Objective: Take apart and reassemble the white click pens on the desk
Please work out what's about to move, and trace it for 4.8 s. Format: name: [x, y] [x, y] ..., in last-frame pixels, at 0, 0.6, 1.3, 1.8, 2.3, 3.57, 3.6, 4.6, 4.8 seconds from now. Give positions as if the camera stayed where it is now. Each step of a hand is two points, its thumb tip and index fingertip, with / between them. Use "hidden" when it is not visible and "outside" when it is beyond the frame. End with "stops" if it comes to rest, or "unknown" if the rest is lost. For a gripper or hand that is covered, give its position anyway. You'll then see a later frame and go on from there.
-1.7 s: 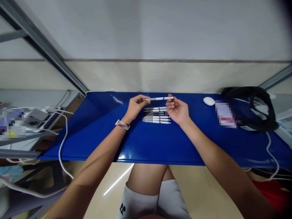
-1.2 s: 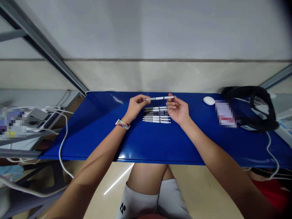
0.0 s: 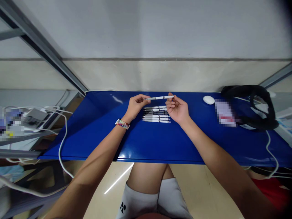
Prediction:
white click pen with grey grip: [160, 97] [156, 99] [156, 105] stops
left hand: [151, 101]/[150, 99] [149, 100]/[148, 98] [147, 106]/[150, 107] [149, 102]/[150, 103] [148, 100]/[152, 102] [151, 102]/[154, 104] [151, 102]/[154, 104] [146, 100]/[149, 103] [146, 100]/[149, 103]
right hand: [172, 94]/[170, 94] [167, 98]/[166, 97] [166, 104]/[162, 105] [166, 102]/[163, 99] [162, 104]/[159, 101] [159, 108]/[155, 108] [159, 108]/[155, 108] [152, 126]/[153, 127] [152, 128]/[153, 127]

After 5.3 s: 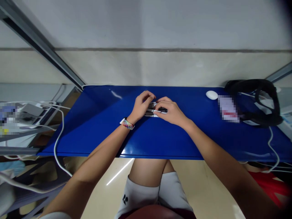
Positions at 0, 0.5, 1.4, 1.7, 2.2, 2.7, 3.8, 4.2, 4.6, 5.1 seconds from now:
white click pen with grey grip: [159, 112] [161, 101] [159, 96] [158, 95] [158, 95] [157, 94] [159, 92] stops
left hand: [153, 96]/[155, 100] [157, 100]/[159, 100] [150, 95]/[152, 96] [149, 92]/[149, 100] [149, 91]/[147, 100] [152, 95]/[151, 92] [144, 92]/[145, 93] [144, 88]/[144, 96] [143, 87]/[143, 96] [142, 86]/[142, 96]
right hand: [155, 112]/[156, 113] [161, 100]/[165, 101] [166, 95]/[168, 95] [165, 96]/[167, 95] [167, 94]/[168, 93] [168, 94]/[169, 93] [173, 92]/[174, 92] [177, 92]/[176, 91] stops

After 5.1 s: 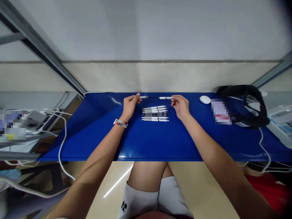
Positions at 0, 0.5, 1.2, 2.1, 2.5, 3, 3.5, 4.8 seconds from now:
left hand: [140, 93]/[141, 101] [140, 93]/[141, 102] [141, 94]/[142, 103] [143, 94]/[141, 108] [146, 100]/[146, 99] [147, 101]/[146, 93] [144, 98]/[148, 95] [142, 95]/[144, 105]
right hand: [173, 97]/[173, 97] [174, 98]/[174, 97] [174, 98]/[174, 97] [165, 100]/[165, 98] stops

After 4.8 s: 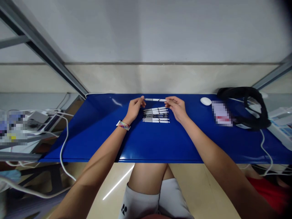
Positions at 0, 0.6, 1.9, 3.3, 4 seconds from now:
left hand: [144, 96]/[145, 106] [147, 99]/[146, 103] [150, 100]/[148, 99] stops
right hand: [166, 100]/[166, 99] [168, 100]/[168, 99] [173, 95]/[167, 96] stops

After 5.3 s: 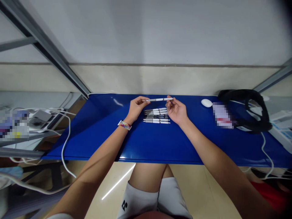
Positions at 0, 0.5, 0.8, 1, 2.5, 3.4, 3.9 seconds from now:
white click pen with grey grip: [160, 99] [160, 100] [160, 100] [160, 100] [158, 99] [156, 108] [156, 108]
left hand: [151, 102]/[149, 100] [151, 103]/[149, 100] [151, 102]/[149, 100] [151, 102]/[149, 100] [149, 102]/[149, 100] [148, 108]/[150, 109] [151, 107]/[155, 107]
right hand: [172, 98]/[170, 96] [173, 97]/[171, 96] [173, 96]/[170, 96] [173, 96]/[171, 96] [171, 96]/[168, 96] [167, 107]/[163, 106] [164, 106]/[161, 102]

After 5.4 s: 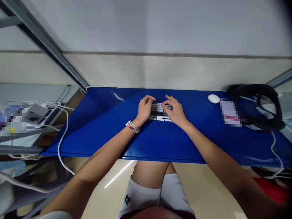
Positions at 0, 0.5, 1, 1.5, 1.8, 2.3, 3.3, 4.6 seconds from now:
white click pen with grey grip: [161, 119] [160, 121] [161, 114] [164, 103] [163, 97] [163, 98] [161, 96] [162, 94]
left hand: [152, 99]/[156, 102] [142, 92]/[144, 88] [142, 91]/[148, 91] [158, 100]/[158, 101] [153, 96]/[153, 97] [154, 95]/[152, 101] [156, 99]/[153, 96] [150, 96]/[149, 93]
right hand: [162, 105]/[161, 107] [156, 121]/[156, 123] [158, 115]/[161, 116] [164, 103]/[167, 104] [171, 97]/[171, 97] [170, 97]/[170, 97] [171, 97]/[171, 95] [177, 95]/[176, 94]

